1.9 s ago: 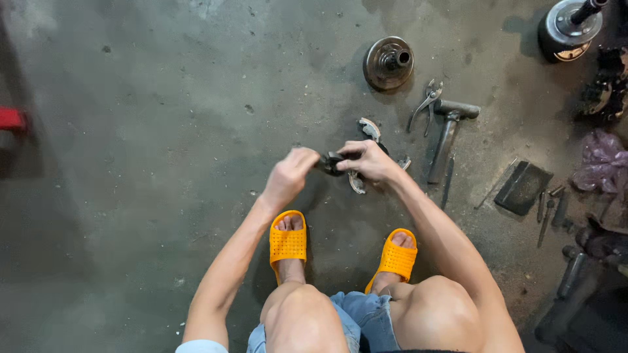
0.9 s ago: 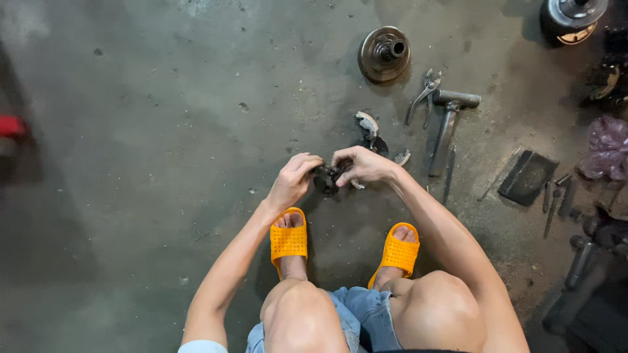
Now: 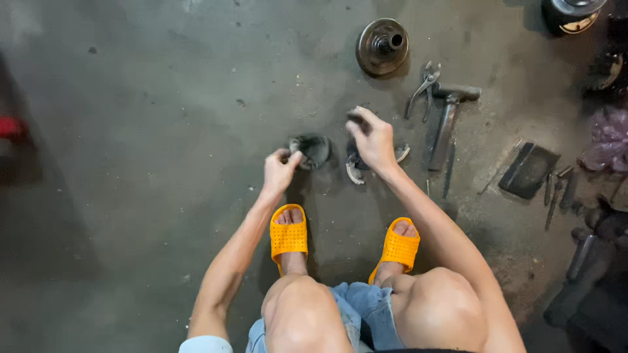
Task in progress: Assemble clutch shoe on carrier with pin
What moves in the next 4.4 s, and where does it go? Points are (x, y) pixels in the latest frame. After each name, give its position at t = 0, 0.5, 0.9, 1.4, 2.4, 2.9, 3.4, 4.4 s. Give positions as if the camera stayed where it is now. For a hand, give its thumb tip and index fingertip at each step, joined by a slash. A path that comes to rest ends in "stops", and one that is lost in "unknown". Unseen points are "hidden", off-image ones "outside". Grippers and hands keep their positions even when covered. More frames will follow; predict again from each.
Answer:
dark curved clutch shoe: (322, 148) (327, 135) (334, 147) (338, 159) (330, 135) (328, 139) (330, 152) (331, 137)
dark curved clutch shoe: (303, 142) (303, 130) (322, 157) (324, 158) (314, 137) (322, 129) (315, 152) (302, 125)
dark curved clutch shoe: (308, 162) (306, 153) (325, 164) (332, 175) (316, 149) (324, 151) (324, 165) (313, 141)
left hand: (299, 153)/(294, 155) (301, 152)/(295, 151) (306, 142)/(302, 128) (327, 165)/(320, 167) (316, 145)/(313, 139) (310, 149)/(320, 126) (318, 159)/(322, 152) (303, 126)/(299, 133)
right hand: (347, 124)/(348, 113) (336, 144)/(331, 127) (340, 152)/(339, 140) (341, 158)/(334, 148) (332, 141)/(333, 156) (329, 147)/(331, 138) (336, 161)/(333, 144) (335, 141)/(332, 127)

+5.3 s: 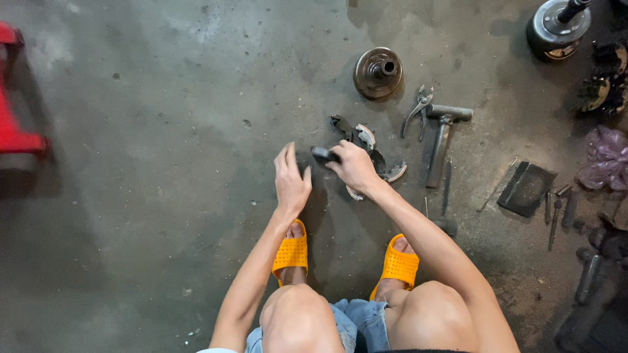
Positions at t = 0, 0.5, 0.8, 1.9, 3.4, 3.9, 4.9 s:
dark curved clutch shoe: (323, 154) (320, 161) (325, 172) (306, 131) stops
dark curved clutch shoe: (333, 158) (312, 165) (334, 158) (349, 164) (306, 153) (310, 169) (310, 158)
thin metal pin rod: (498, 184) (498, 184) (498, 184) (498, 184) (503, 183) (493, 159) (335, 156)
left hand: (307, 167)/(293, 144) (318, 167)/(318, 159) (322, 171)/(326, 164) (320, 158)/(309, 148) (301, 153)/(300, 151) (316, 165)/(298, 162) (315, 160)/(306, 152)
right hand: (328, 165)/(334, 157) (350, 167)/(339, 137) (334, 167)/(330, 152) (345, 151)/(351, 153) (501, 180)/(500, 183) (490, 161)/(498, 147) (344, 170)/(333, 150)

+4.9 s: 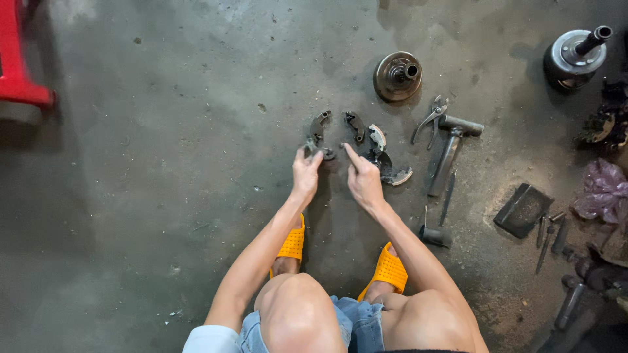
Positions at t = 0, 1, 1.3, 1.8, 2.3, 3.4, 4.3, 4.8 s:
dark curved clutch shoe: (319, 125) (319, 125) (319, 125) (322, 121) (322, 137) (317, 132) (324, 145) (323, 145)
dark curved clutch shoe: (320, 151) (346, 148) (337, 163) stops
thin metal pin rod: (347, 151) (347, 162) (346, 176) (396, 155) (381, 148) (369, 156) (348, 154) (350, 158)
left hand: (325, 153)/(317, 145) (334, 162)/(330, 143) (331, 181)/(328, 162) (328, 138)/(315, 122) (331, 144)/(326, 136) (324, 136)/(320, 132) (334, 145)/(324, 144) (331, 145)/(326, 146)
right hand: (353, 166)/(345, 145) (348, 165)/(345, 164) (332, 181)/(350, 176) (359, 147)/(360, 150) (350, 146)/(350, 144) (361, 152)/(360, 148) (343, 160)/(345, 141) (344, 160)/(342, 145)

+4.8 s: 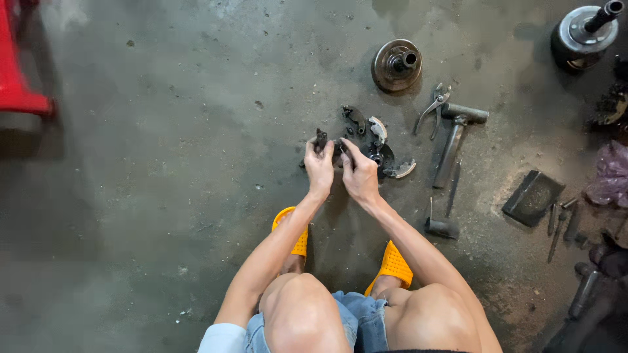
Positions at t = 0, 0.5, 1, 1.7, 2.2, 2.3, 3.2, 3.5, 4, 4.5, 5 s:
dark curved clutch shoe: (356, 118) (356, 118) (356, 118) (332, 118) (334, 143) (335, 144) (322, 130) (326, 133) (332, 137) (332, 138) (335, 142)
dark curved clutch shoe: (321, 141) (324, 140) (314, 135) (296, 125) stops
thin metal pin rod: (346, 154) (337, 157) (347, 148) (364, 135) (390, 154) (355, 160) (348, 149) (349, 152) (353, 147) stops
left hand: (330, 141)/(325, 142) (326, 139)/(337, 143) (316, 126)/(316, 109) (341, 121)/(341, 118) (344, 155)/(339, 136) (343, 156)/(340, 142) (329, 133)/(324, 134) (334, 136)/(326, 135) (330, 138)/(330, 136) stops
right hand: (343, 156)/(340, 140) (337, 159)/(329, 148) (353, 154)/(348, 148) (359, 132)/(357, 128) (343, 159)/(355, 150) (340, 160)/(354, 157) (349, 151)/(345, 145) (348, 152)/(344, 149) (349, 150)/(351, 136) (351, 153)/(351, 134) (352, 153)/(343, 137)

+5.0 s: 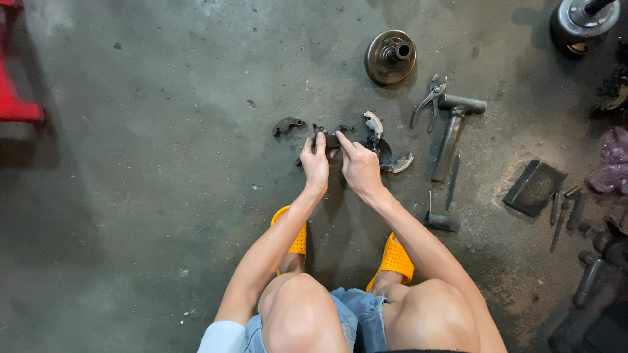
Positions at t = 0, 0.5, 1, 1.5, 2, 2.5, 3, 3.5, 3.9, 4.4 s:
thin metal pin rod: (342, 143) (341, 145) (342, 146) (342, 148) (342, 150) (347, 150) (348, 152) (342, 150) (342, 154) (352, 151)
left hand: (320, 133)/(325, 136) (317, 132)/(322, 137) (319, 130)/(330, 135) (320, 129)/(333, 134) (323, 134)/(331, 138) (324, 135)/(324, 136) (320, 135)/(319, 137) (319, 134)/(335, 138) (316, 136)/(327, 141) (339, 145)/(338, 143)
right hand: (346, 150)/(336, 134) (339, 153)/(334, 134) (341, 152)/(337, 137) (341, 153)/(339, 139) (340, 156)/(338, 144) (348, 154)/(347, 150) (348, 153)/(348, 145) (345, 157)/(336, 143) (339, 160)/(337, 147) (349, 155)/(350, 142)

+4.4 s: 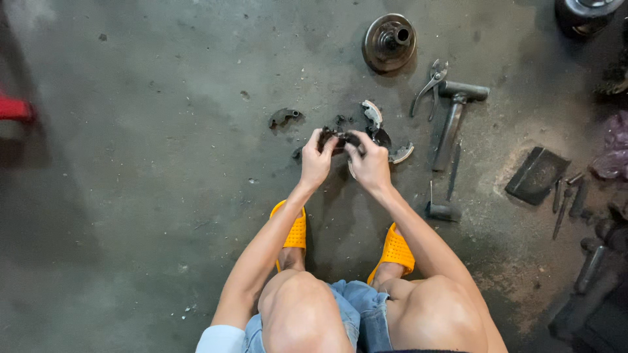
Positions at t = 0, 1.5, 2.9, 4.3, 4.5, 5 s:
dark curved clutch shoe: (334, 137) (349, 197) (376, 203) stops
thin metal pin rod: (350, 143) hidden hidden (389, 209) stops
left hand: (336, 137)/(335, 135) (355, 205)/(350, 195) (376, 197)/(377, 196) (379, 199)/(381, 199) stops
right hand: (347, 147)/(348, 134) (368, 173)/(382, 163) (392, 208)/(395, 210) (391, 209)/(396, 212) stops

